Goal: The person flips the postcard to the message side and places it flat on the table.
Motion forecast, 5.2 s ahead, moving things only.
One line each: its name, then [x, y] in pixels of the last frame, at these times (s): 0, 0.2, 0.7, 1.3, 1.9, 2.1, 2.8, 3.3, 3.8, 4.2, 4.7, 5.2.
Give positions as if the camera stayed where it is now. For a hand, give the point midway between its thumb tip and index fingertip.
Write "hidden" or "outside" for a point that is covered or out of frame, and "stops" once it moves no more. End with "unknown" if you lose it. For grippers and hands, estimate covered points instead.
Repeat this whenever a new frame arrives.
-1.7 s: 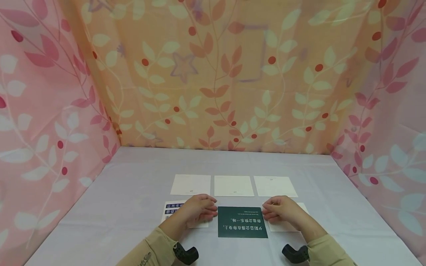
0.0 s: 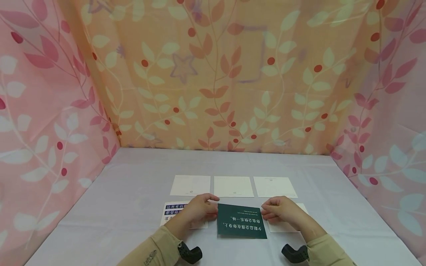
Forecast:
dark green postcard with white back: [241, 221] [241, 221] [240, 220] [240, 217] [239, 212] [239, 212] [238, 205] [235, 201] stops
left hand: [219, 206] [220, 208] [219, 209] [218, 207] [216, 206] [216, 206] [215, 205] [213, 199] [210, 196] [211, 197] [210, 199] [211, 200]
right hand: [261, 210] [261, 210] [261, 211] [259, 211] [260, 210] [260, 209] [260, 204] [257, 200] [257, 197] [257, 198] [255, 202] [256, 203]

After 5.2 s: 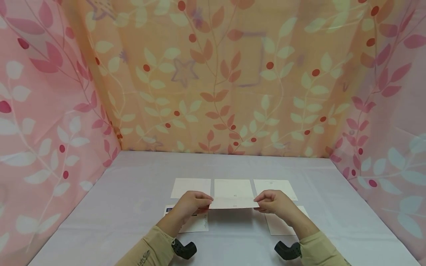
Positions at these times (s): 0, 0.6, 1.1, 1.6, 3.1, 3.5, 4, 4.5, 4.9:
dark green postcard with white back: [234, 202] [234, 203] [233, 202] [234, 205] [237, 212] [236, 214] stops
left hand: [212, 202] [211, 201] [210, 199] [210, 204] [213, 210] stops
right hand: [256, 205] [255, 204] [255, 204] [254, 205] [257, 213] stops

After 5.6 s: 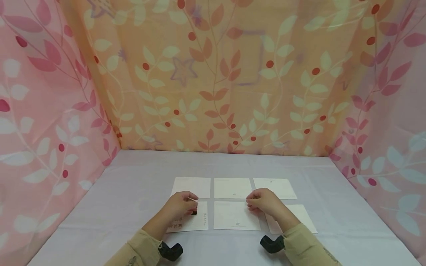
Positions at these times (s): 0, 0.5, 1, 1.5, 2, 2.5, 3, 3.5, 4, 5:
left hand: [197, 204] [179, 204] [163, 205] [157, 206] [157, 205] [157, 205] [160, 206] [161, 208] stops
right hand: [246, 203] [231, 200] [216, 202] [209, 206] [206, 210] stops

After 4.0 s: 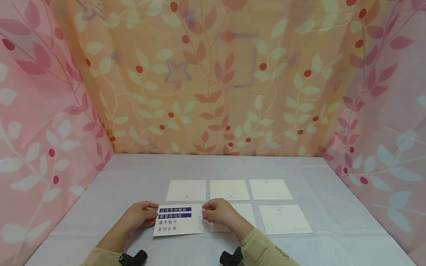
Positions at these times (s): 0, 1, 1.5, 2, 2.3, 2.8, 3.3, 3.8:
white postcard with blue text stripes: [179, 219] [179, 219] [181, 218] [181, 218] [181, 217] [183, 212] [183, 210] [185, 208]

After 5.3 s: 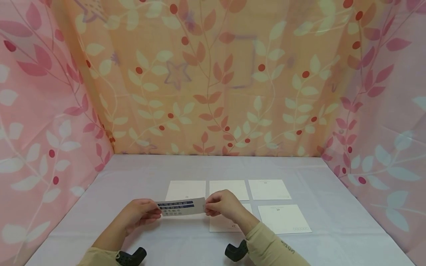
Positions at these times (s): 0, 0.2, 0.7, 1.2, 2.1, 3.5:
white postcard with blue text stripes: [181, 208] [180, 208] [181, 210] [183, 210] [182, 214] [182, 217]
right hand: [203, 208] [203, 208] [204, 209] [205, 208] [205, 213] [204, 216]

